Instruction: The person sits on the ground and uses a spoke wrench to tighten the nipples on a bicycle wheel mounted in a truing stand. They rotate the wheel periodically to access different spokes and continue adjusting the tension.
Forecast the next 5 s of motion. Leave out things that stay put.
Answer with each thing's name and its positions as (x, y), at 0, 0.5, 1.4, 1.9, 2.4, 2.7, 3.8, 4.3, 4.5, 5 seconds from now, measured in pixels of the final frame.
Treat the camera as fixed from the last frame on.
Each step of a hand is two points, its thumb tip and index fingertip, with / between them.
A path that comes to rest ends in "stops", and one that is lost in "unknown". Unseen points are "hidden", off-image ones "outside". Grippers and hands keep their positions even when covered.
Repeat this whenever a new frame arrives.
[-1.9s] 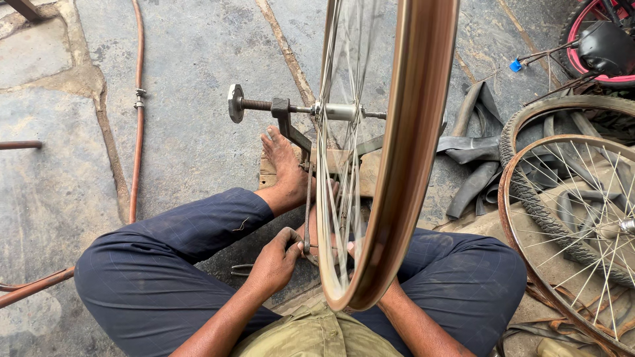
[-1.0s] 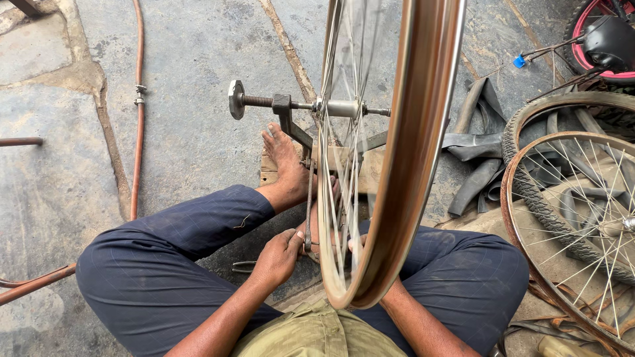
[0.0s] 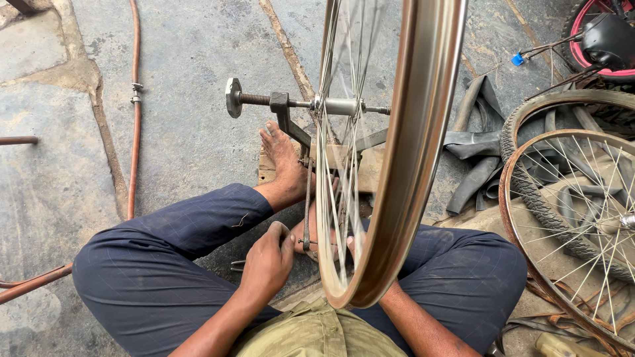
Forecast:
left hand: (293, 236)/(287, 239) (323, 290)/(324, 271) (335, 312)/(321, 281) (334, 305)/(327, 277) (324, 290)/(324, 271) stops
right hand: (349, 242)/(345, 246) (350, 238)/(346, 245) (352, 238)/(351, 248) (352, 239)/(352, 247) (351, 239)/(352, 248) (355, 226)/(355, 225) (329, 226)/(331, 224) (325, 237)/(327, 222) (326, 240)/(331, 224) (326, 232)/(320, 225)

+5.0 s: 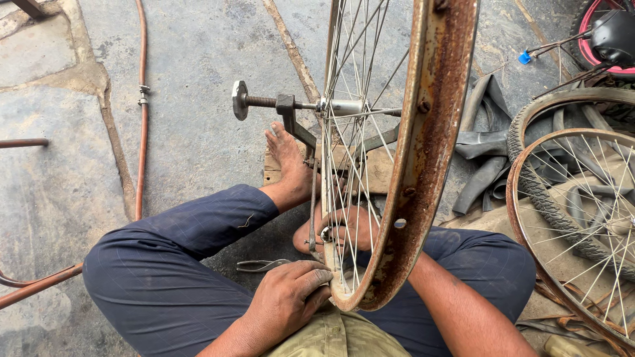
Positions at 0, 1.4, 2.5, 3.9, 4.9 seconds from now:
right hand: (330, 234)/(323, 226) (334, 242)/(326, 238) (330, 249)/(327, 235) (317, 242)/(330, 236) (332, 227)/(330, 215)

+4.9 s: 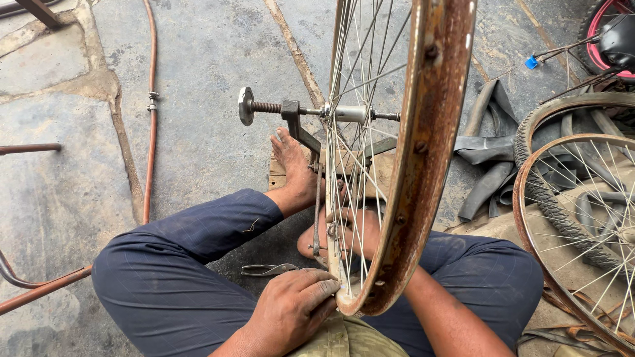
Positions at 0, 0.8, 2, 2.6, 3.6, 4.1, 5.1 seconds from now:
small metal spoke wrench: (332, 229) (352, 223) (352, 224) (351, 225) (336, 236) stops
left hand: (334, 307)/(335, 285) (345, 321)/(336, 292) (333, 303)/(331, 280) (340, 312)/(334, 287) stops
right hand: (336, 229)/(333, 217) (360, 222)/(360, 211) (354, 222)/(354, 213) (354, 226)/(357, 217) (338, 239)/(339, 221) (337, 234)/(338, 223) (340, 238)/(334, 225)

